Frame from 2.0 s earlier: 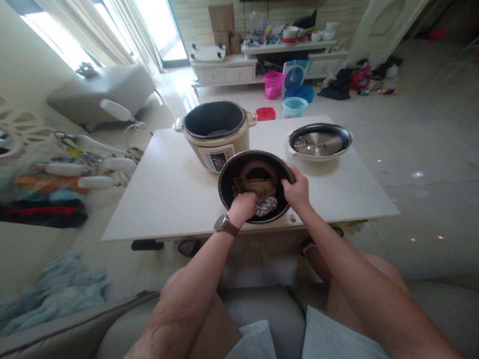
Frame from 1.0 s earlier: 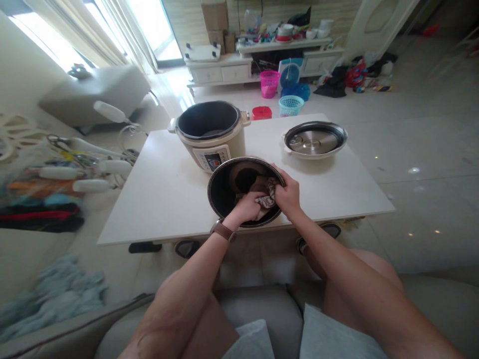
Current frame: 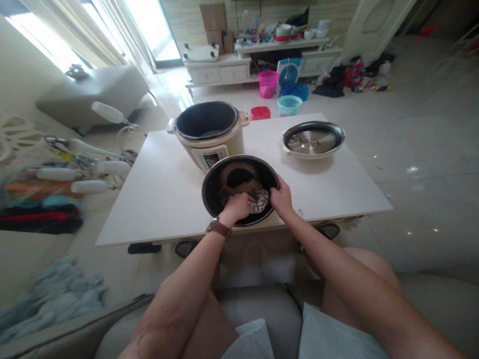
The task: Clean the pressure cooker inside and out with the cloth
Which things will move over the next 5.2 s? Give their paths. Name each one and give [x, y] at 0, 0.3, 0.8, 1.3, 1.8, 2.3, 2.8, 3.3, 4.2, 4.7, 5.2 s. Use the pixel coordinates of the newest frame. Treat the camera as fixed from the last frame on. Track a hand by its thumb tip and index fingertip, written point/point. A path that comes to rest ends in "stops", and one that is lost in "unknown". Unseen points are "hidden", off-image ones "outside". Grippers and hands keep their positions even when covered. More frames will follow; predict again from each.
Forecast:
brown and white patterned cloth: [255, 195] [260, 202] [263, 193] [247, 194] [253, 185] [256, 195] [255, 191] [260, 197] [256, 199] [259, 194] [257, 198]
left hand: [249, 206]/[257, 203] [247, 210]/[256, 211] [256, 207]/[267, 197] [234, 194]/[240, 191] [246, 199]/[255, 193] [248, 206]/[257, 198] [250, 205]/[262, 197] [252, 207]/[263, 204] [247, 207]/[255, 206] [251, 207]/[260, 202] [246, 205]/[254, 203]
right hand: [272, 190]/[265, 172] [273, 188]/[268, 172] [274, 186]/[266, 168] [275, 184]/[269, 168] [275, 184]/[270, 167] [271, 182]/[266, 166] [272, 188]/[268, 172] [276, 183]/[269, 166] [274, 180]/[267, 164] [274, 187]/[267, 166] [277, 183]/[266, 162]

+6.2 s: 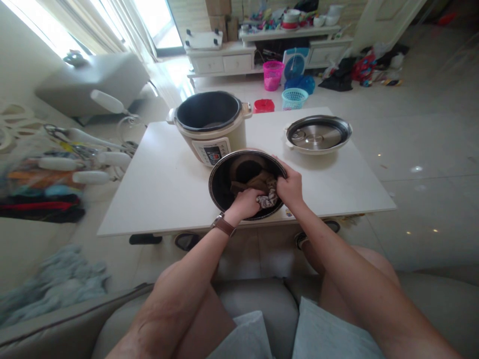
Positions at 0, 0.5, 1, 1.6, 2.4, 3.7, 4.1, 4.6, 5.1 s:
brown and white patterned cloth: [264, 190] [259, 191] [255, 192] [256, 193] [256, 195] [257, 190] [254, 165] [262, 190] [253, 191]

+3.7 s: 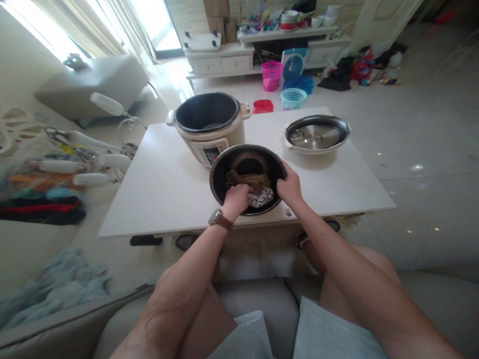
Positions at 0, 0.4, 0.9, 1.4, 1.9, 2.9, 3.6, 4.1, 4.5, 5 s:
brown and white patterned cloth: [257, 190] [253, 165] [262, 190] [253, 191] [258, 196] [257, 189] [258, 193] [266, 188] [256, 192] [259, 168]
left hand: [245, 198]/[254, 193] [234, 179]/[241, 163] [248, 198]/[257, 196] [242, 197]/[249, 195] [246, 200]/[254, 201] [248, 199]/[257, 196] [245, 198]/[251, 197] [258, 200]/[268, 196] [243, 196]/[251, 194] [238, 181]/[247, 164]

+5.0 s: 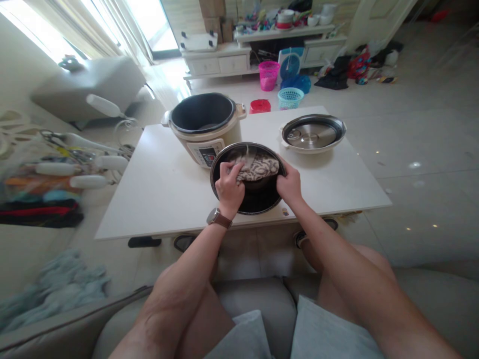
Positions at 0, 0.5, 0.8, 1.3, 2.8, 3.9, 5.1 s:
brown and white patterned cloth: [255, 168] [259, 191] [257, 192] [256, 189] [255, 196] [258, 183] [260, 191]
left hand: [234, 181]/[243, 164] [246, 198]/[254, 196] [245, 198]/[253, 196] [246, 199]/[255, 195] [243, 201]/[251, 201] [243, 187]/[257, 180] [248, 200]/[257, 198]
right hand: [277, 177]/[270, 154] [276, 177]/[268, 155] [273, 178]/[269, 156] [273, 183]/[268, 163] [274, 178]/[266, 156] [275, 178]/[267, 158] [276, 179]/[273, 164]

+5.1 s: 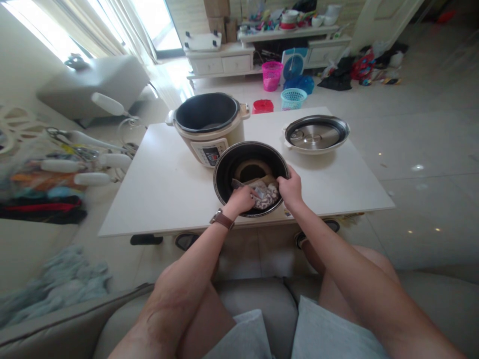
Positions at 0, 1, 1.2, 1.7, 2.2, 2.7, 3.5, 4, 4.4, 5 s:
right hand: [278, 179]/[275, 164] [282, 174]/[274, 155] [281, 175]/[272, 157] [278, 177]/[268, 157] [278, 177]/[269, 157] [279, 176]/[269, 158] [278, 175]/[270, 159] [274, 174]/[267, 156] stops

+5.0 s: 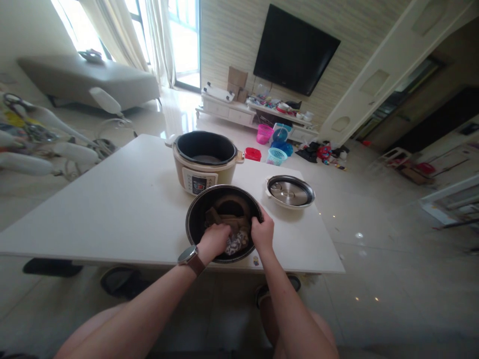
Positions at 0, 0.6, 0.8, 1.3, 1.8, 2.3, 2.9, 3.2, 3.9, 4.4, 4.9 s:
black inner cooker pot: [224, 223] [224, 223] [224, 223] [224, 222] [224, 223] [222, 222] [221, 224] [220, 226] [218, 226] [214, 227] [214, 227]
brown and white patterned cloth: [236, 235] [235, 234] [236, 234] [235, 233] [236, 232] [236, 213] [228, 232] [237, 231] [228, 236] stops
left hand: [223, 238]/[230, 237] [223, 238]/[229, 237] [222, 238]/[229, 237] [221, 238]/[229, 237] [221, 238]/[230, 235] [218, 218]/[228, 209] [214, 228]/[217, 229] [224, 237]/[232, 234] [214, 233]/[218, 234] stops
right hand: [254, 218]/[252, 200] [254, 218]/[252, 200] [254, 218]/[252, 201] [253, 223]/[255, 204] [255, 227]/[251, 209] [254, 225]/[251, 205] [253, 226]/[250, 205] [252, 225]/[249, 204] [251, 225]/[247, 203] [248, 228]/[242, 206] [248, 228]/[242, 205]

